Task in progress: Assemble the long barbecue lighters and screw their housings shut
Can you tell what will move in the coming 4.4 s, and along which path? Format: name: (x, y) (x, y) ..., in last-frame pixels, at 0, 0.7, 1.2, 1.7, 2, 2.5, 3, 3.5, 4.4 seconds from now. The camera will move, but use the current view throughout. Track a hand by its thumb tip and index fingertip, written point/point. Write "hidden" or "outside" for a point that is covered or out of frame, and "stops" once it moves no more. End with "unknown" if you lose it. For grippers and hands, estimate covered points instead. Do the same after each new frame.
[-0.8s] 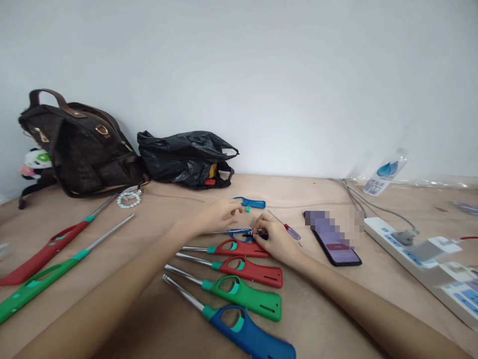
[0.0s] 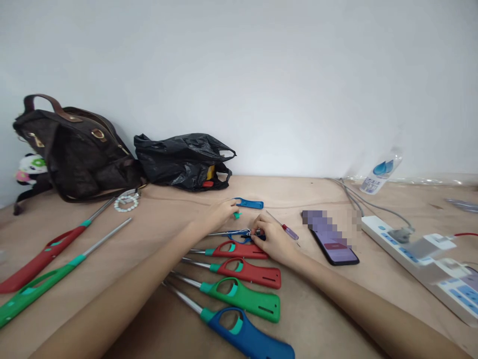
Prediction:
small teal trigger piece: (237, 215) (240, 235) (242, 235) (243, 236) (243, 236) (244, 236) (244, 234) (244, 234) hidden
left hand: (234, 215)/(237, 216) (230, 230)/(240, 234) (235, 233)/(244, 234) (234, 232)/(243, 234) (231, 232)/(244, 234) (235, 230)/(249, 230) (236, 229)/(248, 231) (234, 229)/(248, 229) (238, 231)/(243, 234)

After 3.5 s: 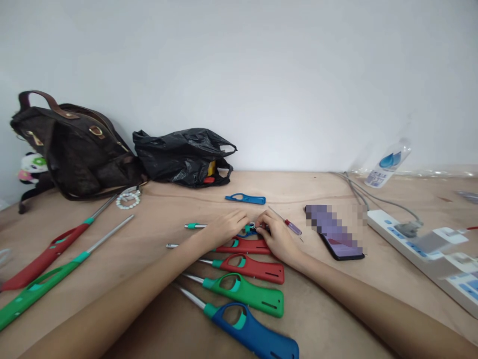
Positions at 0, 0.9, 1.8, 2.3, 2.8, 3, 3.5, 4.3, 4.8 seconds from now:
blue housing half: (246, 198) (246, 198) (246, 198) (246, 198) (246, 198) (246, 198) (245, 200) (250, 203) (244, 226)
left hand: (236, 224)/(250, 225) (240, 226)/(245, 230) (224, 225)/(230, 226) (224, 225)/(231, 230) (224, 225)/(229, 232) (224, 226)/(229, 232) (223, 227)/(229, 233) (222, 226)/(231, 225) (218, 221)/(226, 220)
right hand: (261, 228)/(258, 230) (259, 234)/(254, 239) (259, 229)/(251, 231) (258, 233)/(249, 232) (261, 229)/(251, 232) (261, 225)/(253, 229) (260, 206)/(255, 201) (259, 211)/(259, 208) (253, 230)/(254, 224)

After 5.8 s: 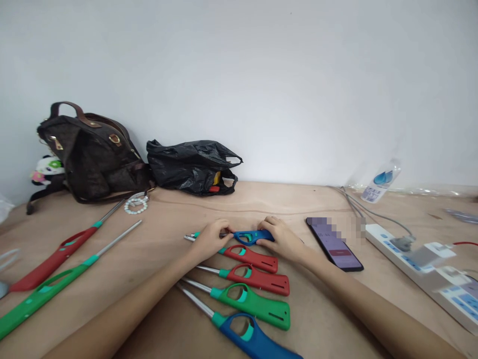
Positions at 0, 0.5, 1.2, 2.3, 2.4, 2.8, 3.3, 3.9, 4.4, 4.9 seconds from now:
blue long barbecue lighter: (249, 237) (249, 238) (249, 239) (251, 234) (252, 233) (250, 229) (245, 222) (245, 224) (255, 237) (261, 226)
blue housing half: (252, 236) (253, 237) (253, 239) (254, 234) (255, 233) (253, 229) (251, 222) (250, 223) hidden hidden
left hand: (231, 235)/(234, 235) (231, 235)/(233, 236) (230, 234)/(237, 233) (236, 233)/(247, 231) (237, 233)/(248, 231) (244, 229)/(245, 228) (232, 219)/(233, 221) (230, 221)/(231, 221) (248, 237)/(250, 235) (217, 215)/(226, 204)
right hand: (258, 241)/(258, 234) (258, 244)/(260, 237) (263, 242)/(263, 238) (259, 243)/(260, 239) (259, 242)/(260, 237) (259, 236)/(262, 236) (266, 232)/(267, 229) (269, 231)/(270, 230) (261, 237)/(257, 242) (261, 232)/(266, 229)

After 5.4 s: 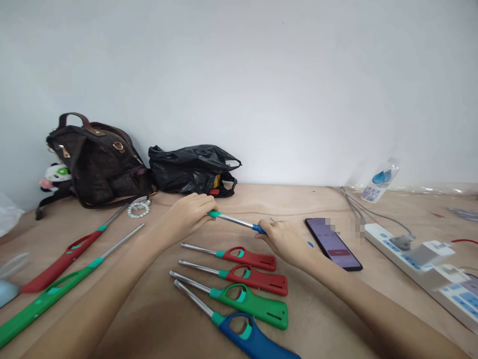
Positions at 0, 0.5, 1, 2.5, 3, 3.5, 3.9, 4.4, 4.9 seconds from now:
blue long barbecue lighter: (258, 228) (250, 242) (250, 249) (249, 241) (248, 242) (248, 241) (249, 239) (249, 242) (252, 243)
left hand: (216, 214)/(215, 214) (241, 240)/(237, 245) (240, 247)/(239, 254) (244, 229)/(250, 230) (239, 234)/(242, 236) (243, 234)/(241, 239) (244, 234)/(242, 237) (244, 234)/(241, 240) (259, 246)/(264, 242)
right hand: (258, 234)/(263, 233) (258, 242)/(258, 246) (262, 246)/(259, 256) (303, 223)/(298, 227) (313, 224)/(308, 230) (310, 249)/(308, 252) (306, 245)/(305, 248) (298, 244)/(299, 250) (270, 230)/(273, 236)

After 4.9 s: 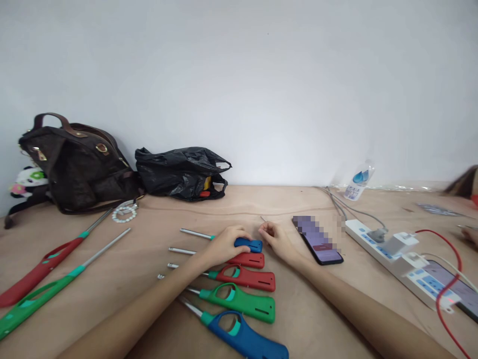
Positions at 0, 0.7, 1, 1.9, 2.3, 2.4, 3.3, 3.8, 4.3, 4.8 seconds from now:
small red and purple screwdriver: (279, 234) (279, 234) (279, 234) (279, 234) (279, 234) (277, 232) (267, 213) (263, 217) stops
right hand: (258, 230)/(262, 236) (257, 239)/(258, 242) (257, 239)/(259, 243) (256, 240)/(256, 244) (272, 231)/(278, 227) (279, 231)/(283, 230) (267, 209)/(268, 208) (262, 214)/(263, 213) stops

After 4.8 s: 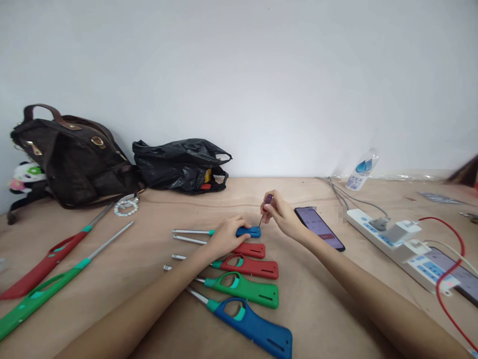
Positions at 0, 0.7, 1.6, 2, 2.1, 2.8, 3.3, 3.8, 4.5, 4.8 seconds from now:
small red and purple screwdriver: (267, 204) (265, 206) (259, 211) (261, 208) (264, 207) (263, 209) stops
right hand: (264, 204)/(265, 204) (259, 202)/(266, 205) (252, 207)/(253, 203) (259, 208)/(257, 207) (258, 207)/(263, 208) (258, 210)/(262, 207) (257, 209)/(259, 205) (258, 211)/(259, 208) (260, 212)/(261, 206) (250, 208)/(260, 207)

